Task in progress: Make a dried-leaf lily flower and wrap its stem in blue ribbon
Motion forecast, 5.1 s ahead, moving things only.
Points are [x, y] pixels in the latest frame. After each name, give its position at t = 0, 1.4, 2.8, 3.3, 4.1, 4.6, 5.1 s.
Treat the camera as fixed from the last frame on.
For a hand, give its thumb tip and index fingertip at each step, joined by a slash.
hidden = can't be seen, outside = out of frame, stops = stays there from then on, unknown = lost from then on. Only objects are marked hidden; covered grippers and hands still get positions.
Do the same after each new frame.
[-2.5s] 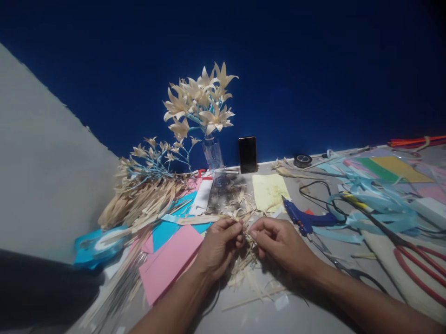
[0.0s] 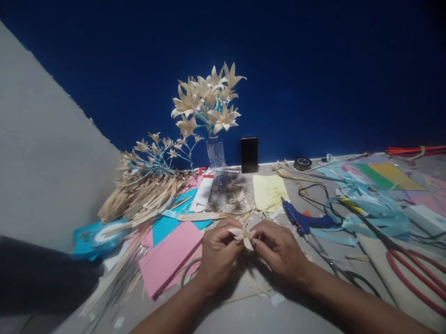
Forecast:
small dried-leaf lily on a thin stem: [243, 236] [213, 210] [222, 200] hidden hidden [260, 220] [249, 219]
short light-blue ribbon strip: [334, 238] [334, 238] [334, 238] [334, 238] [331, 232] [283, 235] [269, 249]
left hand: [249, 237]/[249, 245] [222, 211]/[222, 215] [237, 207]/[228, 213] unknown
right hand: [254, 238]/[251, 247] [252, 232]/[246, 224] [248, 232]/[246, 231] outside [352, 236]/[351, 244] [300, 254]/[300, 261] [279, 261]/[280, 268]

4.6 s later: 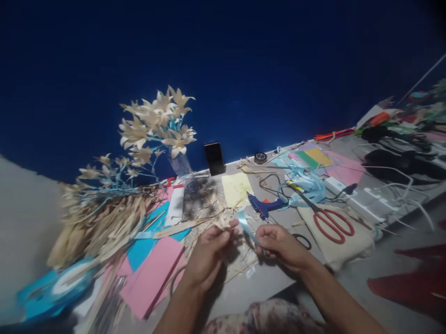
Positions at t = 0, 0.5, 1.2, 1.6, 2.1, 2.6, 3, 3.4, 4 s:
small dried-leaf lily on a thin stem: [226, 224] [218, 224] [211, 225] [215, 227] [227, 228] [225, 225] [221, 222] [220, 221] [217, 219]
short light-blue ribbon strip: [247, 227] [237, 242] [230, 236] [234, 231] [240, 221] [233, 232] [231, 224] stops
left hand: [232, 232]/[228, 232] [227, 231]/[223, 234] [221, 231]/[218, 232] [220, 234]/[216, 237] [235, 236]/[232, 230] [232, 233]/[224, 238] [229, 229]/[222, 231] [227, 229]/[221, 232] [224, 225]/[219, 231]
right hand: [257, 239]/[260, 242] [244, 249]/[247, 253] [230, 236]/[227, 233] [236, 231]/[234, 233] [236, 222]/[242, 226] [257, 214]/[260, 219] [296, 235]/[297, 236] [295, 251]/[297, 242] [276, 209]/[266, 200]

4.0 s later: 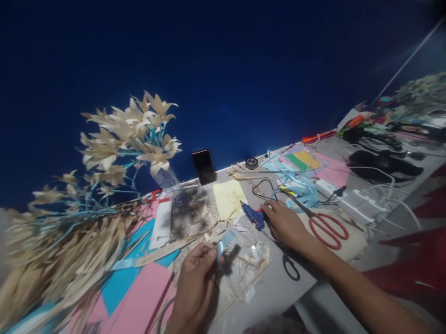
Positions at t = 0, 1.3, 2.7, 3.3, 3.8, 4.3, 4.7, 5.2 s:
small dried-leaf lily on a thin stem: [211, 240] [208, 217] [207, 191] [206, 191] [206, 191] [210, 173] [223, 200] [223, 223]
short light-blue ribbon strip: [225, 241] [221, 218] [214, 193] [213, 192] [213, 192] [219, 172] [230, 198] [234, 227]
blue hot glue gun: [254, 216] [266, 221] [226, 181] [227, 178] [239, 177] [249, 196] [265, 213] [265, 213]
left hand: [220, 248]/[214, 254] [215, 222]/[208, 227] [209, 186]/[208, 186] unknown
right hand: [273, 219]/[262, 210] [265, 227]/[259, 223] [225, 189]/[233, 190] [225, 186]/[232, 189] [241, 181]/[243, 182] [252, 197]/[246, 195] [230, 198]/[231, 199] [241, 224]/[236, 224]

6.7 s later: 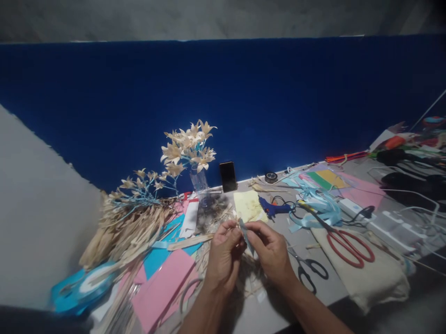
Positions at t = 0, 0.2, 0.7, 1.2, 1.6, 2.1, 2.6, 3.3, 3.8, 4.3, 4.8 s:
small dried-leaf lily on a thin stem: [236, 227] [237, 226] [241, 224] [242, 224] [243, 224] [246, 226] [244, 230] [227, 231] [222, 231] [226, 237] [228, 233]
short light-blue ribbon strip: [245, 235] [245, 237] [249, 245] [250, 245] [252, 248] [251, 238] [250, 241] [240, 245] [244, 245] [239, 238] [242, 239]
left hand: [242, 228]/[235, 224] [243, 229]/[235, 225] [248, 231]/[240, 230] [246, 230]/[238, 231] [248, 230]/[242, 231] [248, 233]/[249, 232] [249, 235]/[248, 237] [233, 236]/[231, 241] [229, 233]/[224, 236] [231, 232]/[226, 236] [235, 233]/[231, 234]
right hand: [248, 232]/[242, 230] [246, 233]/[241, 230] [248, 235]/[244, 230] [250, 235]/[246, 231] [250, 229]/[246, 232] [255, 232]/[251, 231] [255, 239]/[247, 235] [249, 245]/[244, 246] [269, 234]/[266, 237] [246, 252]/[242, 254] [247, 250]/[246, 265]

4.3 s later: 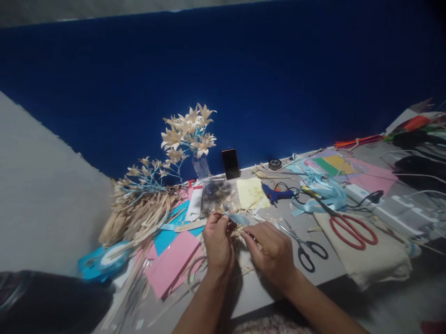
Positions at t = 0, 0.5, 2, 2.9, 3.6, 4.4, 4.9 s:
small dried-leaf lily on a thin stem: [226, 219] [228, 216] [240, 217] [244, 217] [239, 208] [232, 189] [239, 186]
short light-blue ribbon strip: [239, 220] [241, 221] [250, 226] [250, 229] [241, 228] [236, 205] [243, 201]
blue hot glue gun: [274, 195] [274, 195] [274, 195] [274, 195] [271, 193] [272, 188] [263, 206]
left hand: [230, 214]/[226, 218] [235, 216]/[231, 216] [246, 221]/[242, 222] [250, 222]/[245, 224] [243, 218]/[237, 215] [239, 195]/[234, 196] [245, 190]/[240, 192]
right hand: [245, 233]/[242, 235] [247, 231]/[246, 244] [249, 231]/[249, 237] [257, 229]/[254, 222] [282, 194]/[274, 192] [279, 193]/[271, 185] [276, 209]/[260, 204]

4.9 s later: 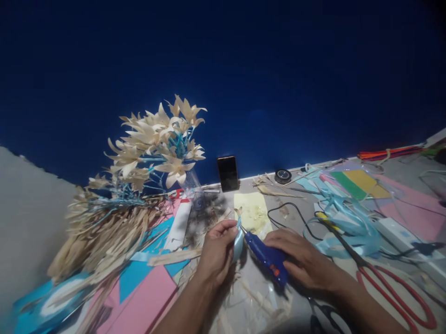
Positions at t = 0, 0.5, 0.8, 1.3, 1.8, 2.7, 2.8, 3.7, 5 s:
small dried-leaf lily on a thin stem: [235, 217] [235, 218] [236, 218] [237, 219] [237, 219] [231, 230] [229, 234] [217, 242] [239, 278]
short light-blue ribbon strip: [238, 242] [240, 243] [240, 244] [242, 243] [241, 245] [246, 253] [246, 260] [234, 280] [243, 282]
blue hot glue gun: [267, 255] [267, 254] [268, 255] [270, 254] [292, 218] [288, 247] stops
left hand: [243, 228]/[236, 224] [244, 229]/[236, 226] [244, 229]/[235, 227] [244, 230]/[236, 228] [244, 230]/[236, 228] [249, 248]/[242, 236] [248, 257]/[238, 244] [234, 280]/[224, 270] [236, 284]/[243, 295]
right hand: [285, 259]/[263, 249] [282, 258]/[264, 245] [282, 259]/[264, 247] [284, 260]/[265, 247] [306, 224]/[295, 210] [260, 281]/[262, 289] [248, 290]/[254, 294] [245, 299]/[247, 319] [249, 286]/[245, 286]

